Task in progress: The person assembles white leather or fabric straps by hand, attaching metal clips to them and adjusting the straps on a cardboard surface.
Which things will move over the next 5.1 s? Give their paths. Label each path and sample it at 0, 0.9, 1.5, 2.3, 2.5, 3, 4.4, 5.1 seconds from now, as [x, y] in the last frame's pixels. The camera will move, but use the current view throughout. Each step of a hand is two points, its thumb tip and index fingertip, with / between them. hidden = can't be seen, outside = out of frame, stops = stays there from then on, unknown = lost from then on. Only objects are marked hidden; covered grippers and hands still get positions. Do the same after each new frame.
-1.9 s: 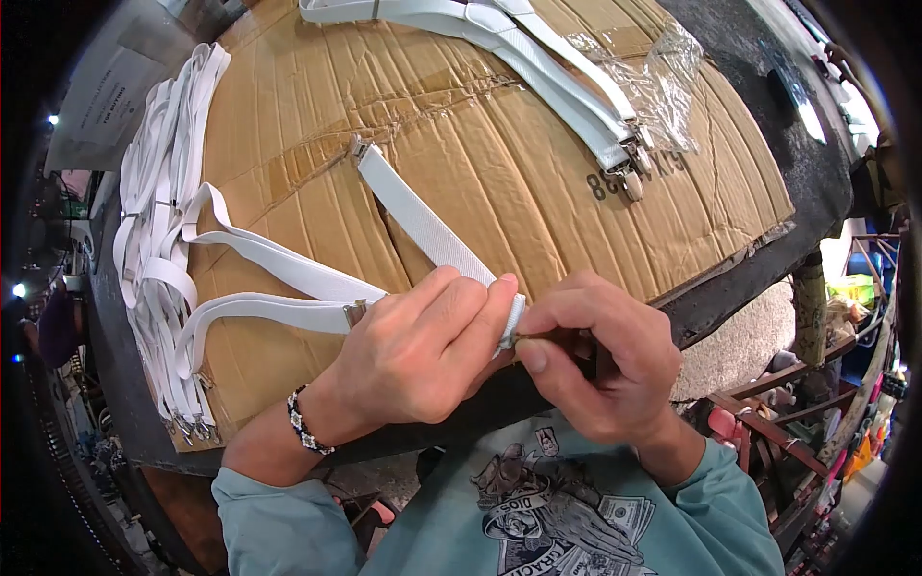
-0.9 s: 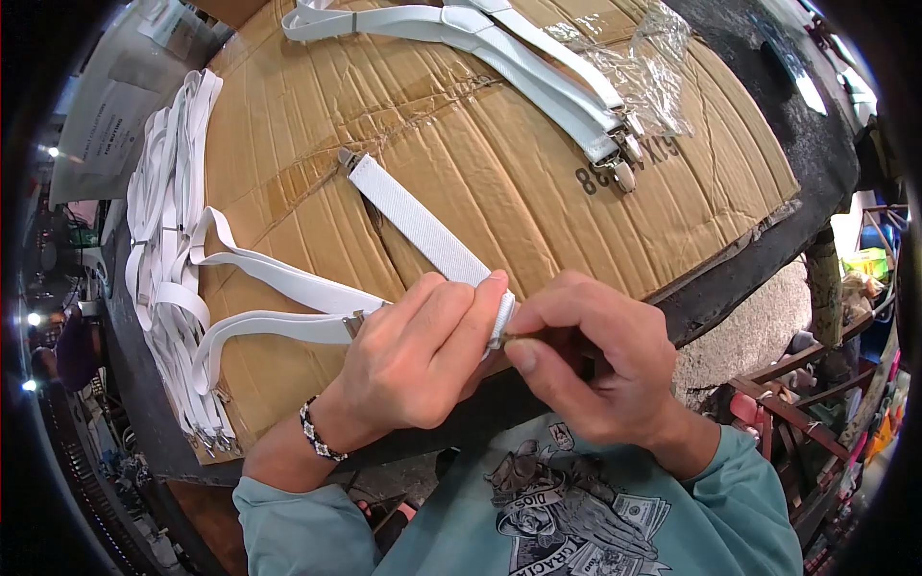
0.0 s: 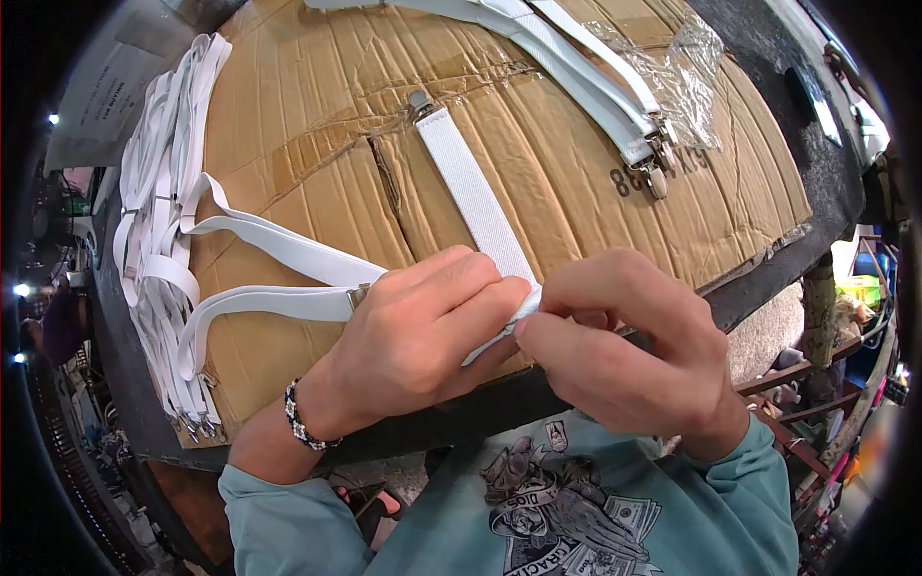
white suspenders with metal clips: [514, 268] [504, 264] [500, 259] [497, 258] stops
small metal thread snips: [583, 318] hidden hidden [611, 319] hidden hidden [569, 318] [545, 326]
left hand: [521, 333]/[523, 299] [502, 325]/[521, 297] [513, 328]/[510, 303] [500, 320]/[514, 290] [506, 321]/[507, 291] [502, 322]/[512, 286] [508, 318]/[498, 300] [508, 325]/[502, 302]
right hand: [558, 335]/[535, 334] [550, 320]/[531, 310] [549, 318]/[527, 310] [573, 296]/[559, 282] [555, 307]/[533, 292] [541, 311]/[526, 298] [540, 318]/[530, 298] [541, 326]/[528, 309]

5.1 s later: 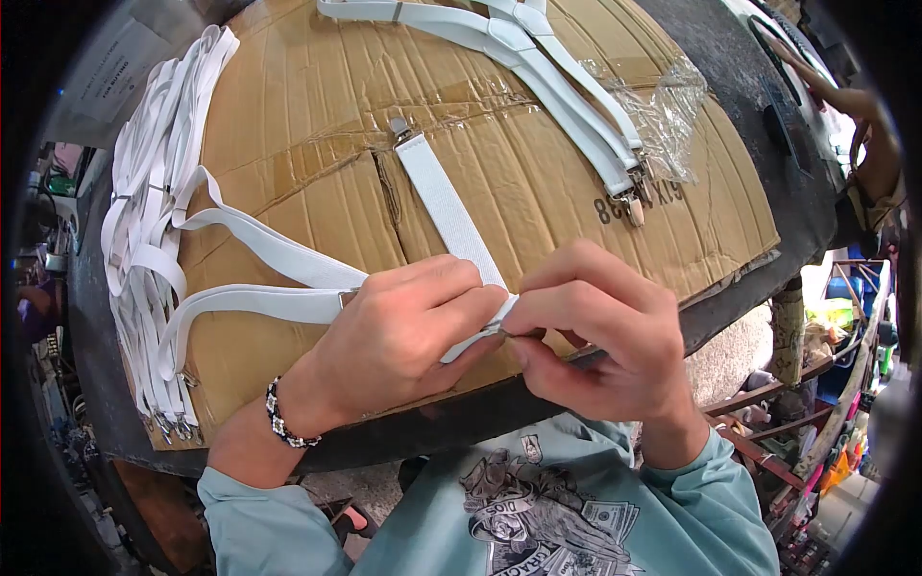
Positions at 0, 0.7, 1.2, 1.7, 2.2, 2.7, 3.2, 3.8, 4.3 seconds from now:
white suspenders with metal clips: [487, 274] [485, 271] [486, 271] [489, 275] [488, 274] [480, 307] [466, 307] [327, 297] [311, 290]
small metal thread snips: [536, 333] [572, 329] [547, 334] [564, 360] [562, 329] [583, 269] [577, 264] hidden hidden
left hand: [498, 335]/[495, 312] [480, 332]/[498, 300] [492, 336]/[488, 309] [496, 332]/[493, 309] [492, 331]/[492, 304] [489, 341]/[505, 303] [488, 348]/[501, 306] [513, 342]/[499, 303] [523, 334]/[486, 275]
right hand: [531, 333]/[523, 316] [535, 313]/[531, 296] [525, 333]/[513, 313] [520, 332]/[515, 317] [535, 321]/[532, 299] [561, 278]/[570, 259] [565, 269]/[574, 252] [587, 246]/[592, 231] [573, 285]/[553, 261]

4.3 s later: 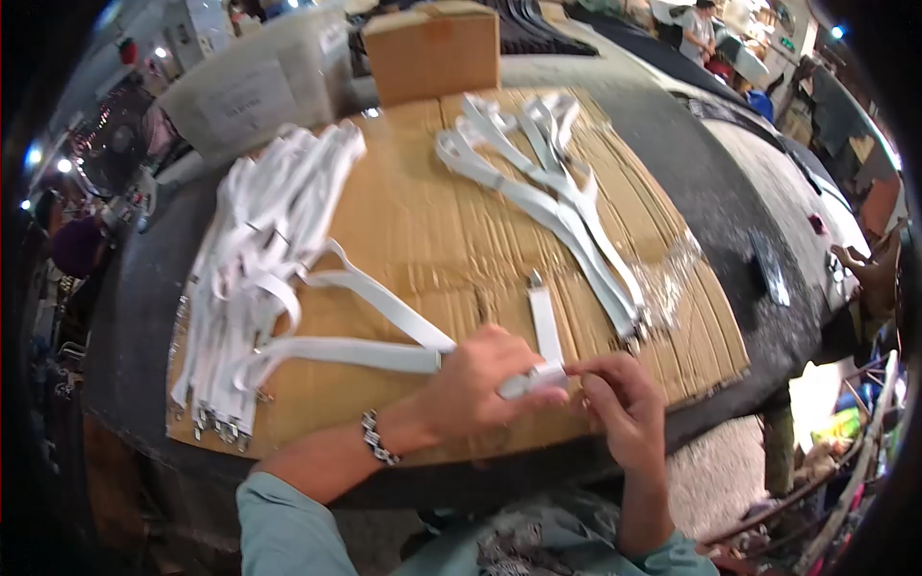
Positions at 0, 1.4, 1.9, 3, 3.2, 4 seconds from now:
white suspenders with metal clips: [436, 357] [532, 323] [519, 344] [562, 392] stops
small metal thread snips: hidden hidden [605, 390] [595, 400] [592, 407] [602, 416]
left hand: [561, 401]/[543, 370] [549, 388]/[558, 342] [544, 401]/[564, 378] [543, 403]/[562, 385] stops
right hand: [590, 381]/[580, 368] [575, 386]/[557, 378] [601, 398]/[600, 381] [587, 403]/[590, 389] [575, 403]/[576, 386] [580, 403]/[577, 389]

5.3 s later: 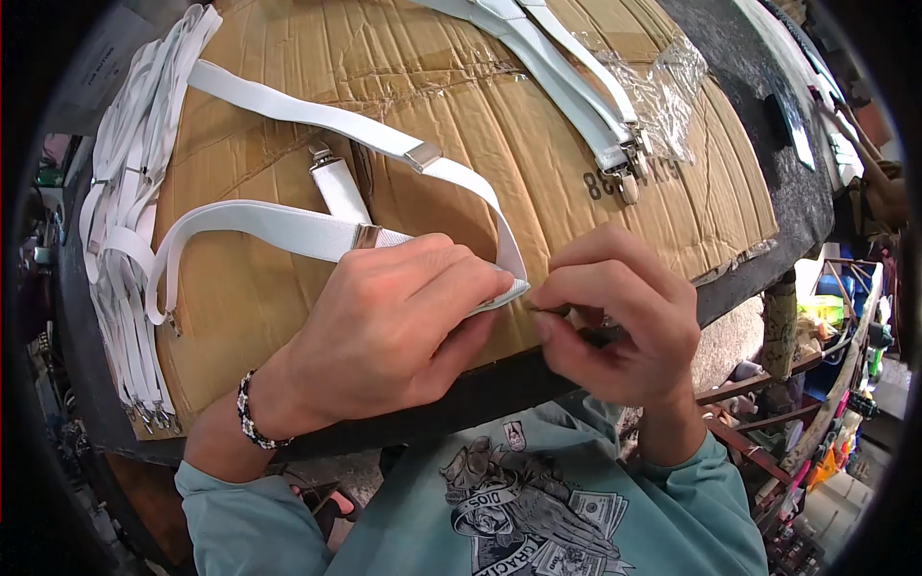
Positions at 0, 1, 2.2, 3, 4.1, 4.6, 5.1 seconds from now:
small metal thread snips: [579, 318] [579, 311] [550, 322] [576, 308] [566, 327] [583, 306] [579, 307]
left hand: [473, 311]/[502, 286] [473, 313]/[500, 291] [476, 316]/[494, 292] [471, 316]/[494, 291] [464, 316]/[486, 297] stops
right hand: [546, 313]/[545, 292] [553, 302]/[555, 287] [524, 308]/[518, 295] [553, 312]/[550, 293] [530, 310]/[530, 296] [555, 299]/[559, 286] [550, 289]/[545, 274]

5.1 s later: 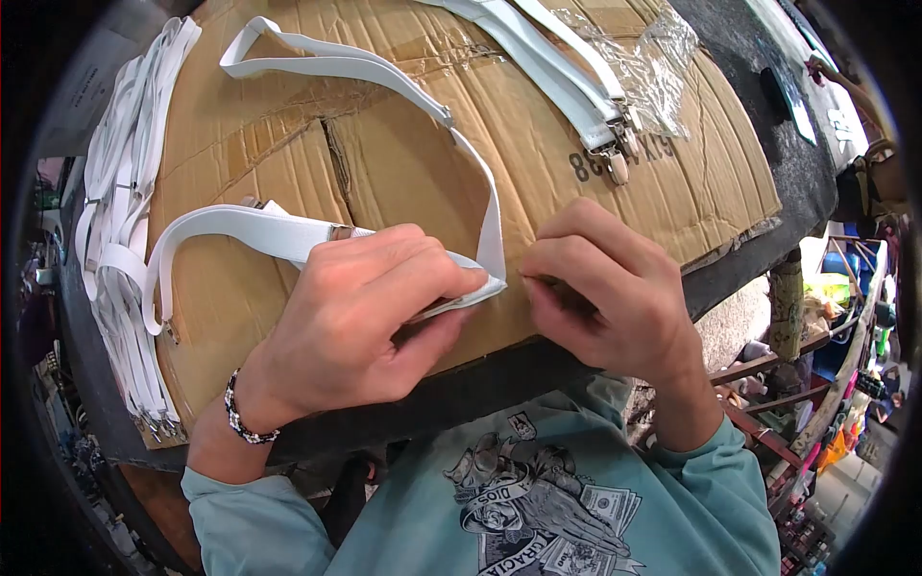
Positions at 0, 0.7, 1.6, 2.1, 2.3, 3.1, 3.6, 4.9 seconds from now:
white suspenders with metal clips: [490, 282] [489, 278] [488, 282] [489, 281] [484, 262] [490, 283] [493, 281] [492, 261]
small metal thread snips: [569, 295] [554, 265] [550, 307] [567, 292] [592, 255] [570, 328] [567, 323] hidden
left hand: [453, 307]/[467, 287] [461, 300]/[469, 281] [453, 308]/[467, 287] [456, 304]/[468, 285] [453, 284]/[467, 260] [444, 319]/[480, 300] [462, 328]/[475, 299] [453, 307]/[478, 272]
right hand: [538, 278]/[530, 263] [541, 272]/[544, 250] [523, 294]/[520, 280] [546, 289]/[548, 272] [590, 259]/[586, 237] [523, 331]/[508, 311] [523, 317]/[514, 309] [528, 287]/[509, 295]

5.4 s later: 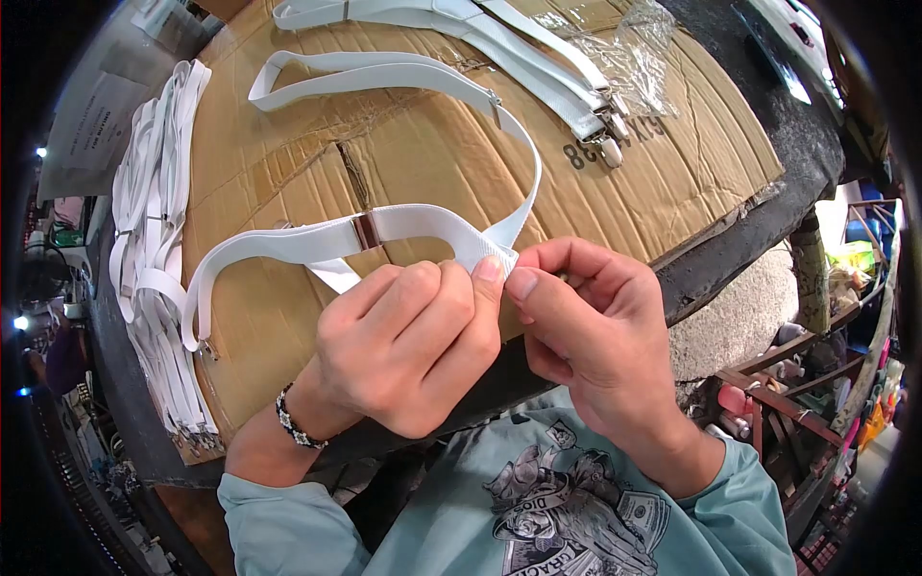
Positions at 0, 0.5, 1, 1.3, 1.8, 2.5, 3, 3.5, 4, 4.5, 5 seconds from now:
white suspenders with metal clips: [484, 248] [481, 243] [481, 229] [481, 231] [483, 233] [488, 247] [474, 233] [496, 247] stops
small metal thread snips: hidden hidden hidden hidden [564, 270] [581, 245] [554, 247] [552, 265] [529, 265] [548, 260] [555, 265]
left hand: [465, 292]/[479, 273] [479, 283]/[477, 292] [460, 266]/[478, 241] [462, 265]/[467, 237] [462, 265]/[475, 241] [470, 269]/[476, 249] [473, 278]/[500, 230] [476, 279]/[485, 243] [472, 289]/[476, 248] stops
right hand: [518, 266]/[506, 282] [504, 254]/[525, 286] [526, 263]/[518, 290] [533, 270]/[540, 332] [520, 264]/[505, 271] [565, 237]/[551, 229] [539, 268]/[531, 231] [535, 275]/[539, 249] [511, 267]/[518, 249] [526, 264]/[529, 253] [524, 271]/[529, 262]

